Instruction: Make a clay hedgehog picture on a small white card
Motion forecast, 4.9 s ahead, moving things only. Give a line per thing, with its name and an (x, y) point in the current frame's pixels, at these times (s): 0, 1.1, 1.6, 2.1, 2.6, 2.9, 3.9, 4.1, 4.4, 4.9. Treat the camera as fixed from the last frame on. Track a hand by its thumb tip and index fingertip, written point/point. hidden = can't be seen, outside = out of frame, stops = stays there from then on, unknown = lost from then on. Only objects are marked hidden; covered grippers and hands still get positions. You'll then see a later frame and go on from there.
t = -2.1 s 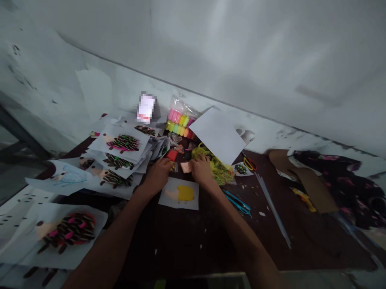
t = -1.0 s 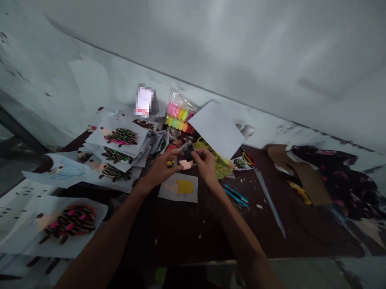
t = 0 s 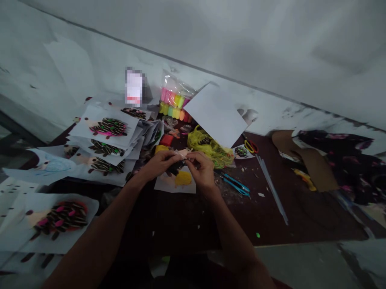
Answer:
small clear bag of dark clay: (176, 166) (174, 164) (173, 162) (172, 162) (171, 163) (172, 163) (173, 162) (173, 161) (173, 161) (170, 173)
left hand: (184, 159)/(183, 162) (180, 160)/(175, 165) (179, 162)/(176, 161) (180, 161)/(176, 161) (178, 158)/(174, 160) (180, 161)/(176, 162) (179, 166)/(176, 163) (178, 165)/(174, 161) (178, 153)/(173, 157) (183, 158)/(180, 168)
right hand: (186, 160)/(184, 158) (180, 167)/(179, 164) (177, 167)/(176, 163) (178, 166)/(177, 165) (178, 167)/(178, 164) (177, 168)/(178, 168) (177, 170)/(181, 168) (181, 166)/(186, 162) (187, 161)/(194, 163) (179, 162)/(182, 164)

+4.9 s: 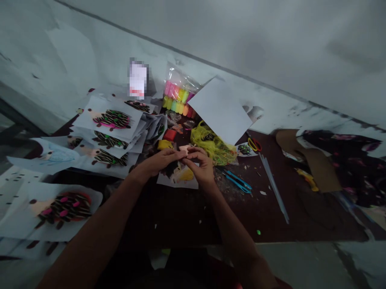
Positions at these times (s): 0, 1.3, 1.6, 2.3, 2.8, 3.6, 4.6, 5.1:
small clear bag of dark clay: (174, 168) (171, 166) (173, 168) (170, 169) (169, 168) (168, 170) (159, 160) (157, 164)
left hand: (187, 154)/(183, 164) (185, 154)/(184, 159) (188, 156)/(184, 163) (189, 160)/(184, 164) (188, 161)/(183, 163) (186, 161)/(180, 164) (178, 142)/(171, 151) (179, 151)/(175, 150)
right hand: (183, 158)/(186, 160) (190, 154)/(185, 156) (185, 158)/(182, 155) (185, 158)/(187, 158) (186, 158)/(184, 158) (185, 161)/(183, 165) (182, 164)/(182, 167) (184, 163)/(189, 171)

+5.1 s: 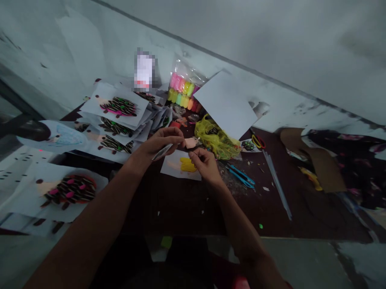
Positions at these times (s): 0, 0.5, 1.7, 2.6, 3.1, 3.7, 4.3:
small clear bag of dark clay: (163, 151) (168, 150) (162, 162) stops
left hand: (186, 139)/(181, 139) (186, 134)/(177, 144) (169, 157)/(174, 156) stops
right hand: (189, 153)/(193, 162) (187, 156)/(188, 165) (181, 161)/(178, 161) (184, 161)/(180, 162) (188, 164)/(180, 162) (186, 165)/(179, 164) (183, 166)/(178, 165)

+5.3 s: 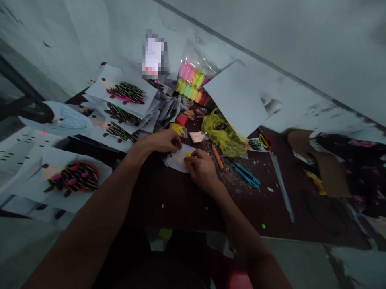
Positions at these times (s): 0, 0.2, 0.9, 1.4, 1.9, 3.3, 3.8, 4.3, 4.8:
small clear bag of dark clay: (167, 157) (167, 157) (166, 157) (167, 162) (168, 163) (167, 163) (170, 155) (174, 153) (180, 162)
left hand: (174, 150)/(179, 149) (173, 150)/(179, 149) (173, 150)/(179, 150) (172, 150)/(183, 152) (172, 150)/(182, 154) (172, 149)/(182, 153) (185, 146)/(187, 149) (196, 145)/(189, 148) (204, 148)/(194, 159)
right hand: (188, 161)/(182, 160) (189, 161)/(182, 160) (194, 162)/(186, 157) (192, 161)/(184, 157) (193, 162)/(184, 159) (191, 161)/(184, 159) (206, 151)/(199, 145) (202, 148)/(199, 149) (197, 150)/(198, 152)

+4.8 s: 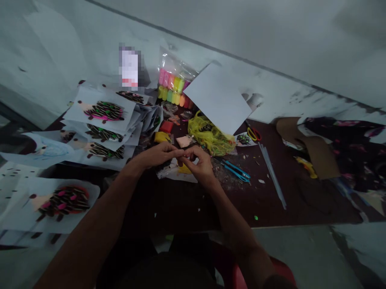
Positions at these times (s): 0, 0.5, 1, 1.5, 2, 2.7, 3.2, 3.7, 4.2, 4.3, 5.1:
small clear bag of dark clay: (166, 169) (159, 157) (159, 166) (155, 166) (156, 164) (158, 162) (157, 161) (154, 168) stops
left hand: (187, 153)/(181, 165) (172, 141)/(171, 144) (166, 154)/(168, 154) (162, 152)/(165, 154) (165, 149)/(167, 149) (168, 144)/(170, 147) (170, 141)/(168, 146) (159, 155)/(162, 154) (161, 152)/(164, 153) (161, 152)/(163, 154) (164, 153)/(164, 155)
right hand: (181, 155)/(183, 157) (194, 150)/(192, 150) (199, 152)/(195, 151) (195, 150)/(199, 153) (194, 149)/(197, 153) (197, 149)/(194, 150) (199, 150)/(195, 149) (194, 151)/(195, 155) (194, 149)/(192, 149) (193, 148)/(191, 150) (192, 146)/(187, 147)

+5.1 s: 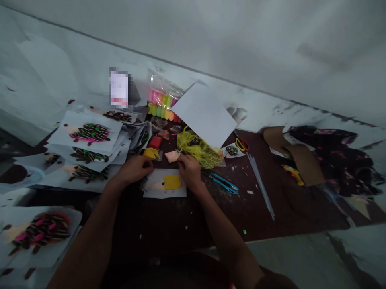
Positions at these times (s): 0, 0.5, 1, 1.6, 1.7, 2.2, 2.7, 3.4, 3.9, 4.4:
small clear bag of dark clay: (142, 184) (145, 180) (145, 177) (140, 186) (138, 190) (140, 190) stops
left hand: (152, 169)/(151, 171) (154, 161)/(157, 163) (154, 155)/(154, 162) (146, 171)/(156, 169) (144, 175)/(156, 170) (142, 177)/(156, 172) (149, 176)/(157, 172) stops
right hand: (179, 160)/(175, 162) (179, 163)/(176, 163) (177, 164)/(173, 164) (166, 176)/(158, 176) (161, 183)/(150, 180) (157, 186)/(149, 182) (165, 183)/(153, 179) (162, 185)/(151, 184) stops

